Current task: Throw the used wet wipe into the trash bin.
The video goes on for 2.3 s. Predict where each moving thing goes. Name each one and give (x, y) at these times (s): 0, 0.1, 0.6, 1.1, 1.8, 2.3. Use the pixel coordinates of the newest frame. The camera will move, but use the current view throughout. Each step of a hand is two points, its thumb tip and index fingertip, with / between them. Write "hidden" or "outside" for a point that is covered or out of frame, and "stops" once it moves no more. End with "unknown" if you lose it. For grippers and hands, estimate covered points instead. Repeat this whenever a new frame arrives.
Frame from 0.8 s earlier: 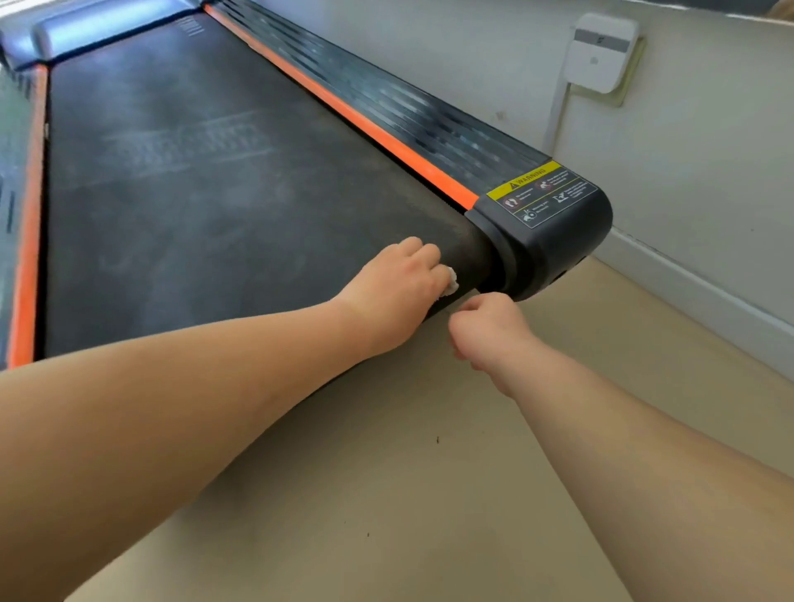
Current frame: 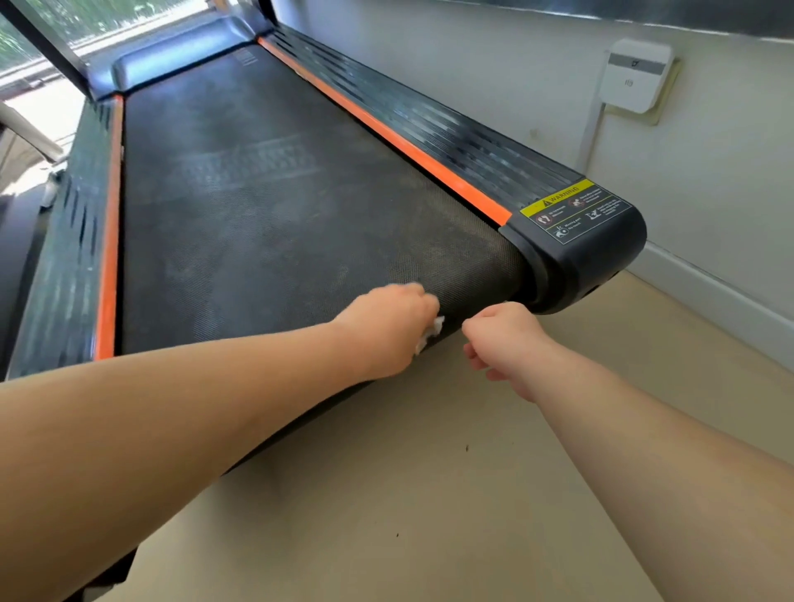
crumpled used wet wipe: (432, 331) (428, 287) (507, 331) outside hidden hidden
left hand: (416, 315)/(424, 305) (407, 291)/(417, 280) (496, 334)/(503, 320) outside unknown
right hand: (474, 332)/(467, 336) (476, 334)/(467, 338) (525, 324)/(515, 321) outside unknown

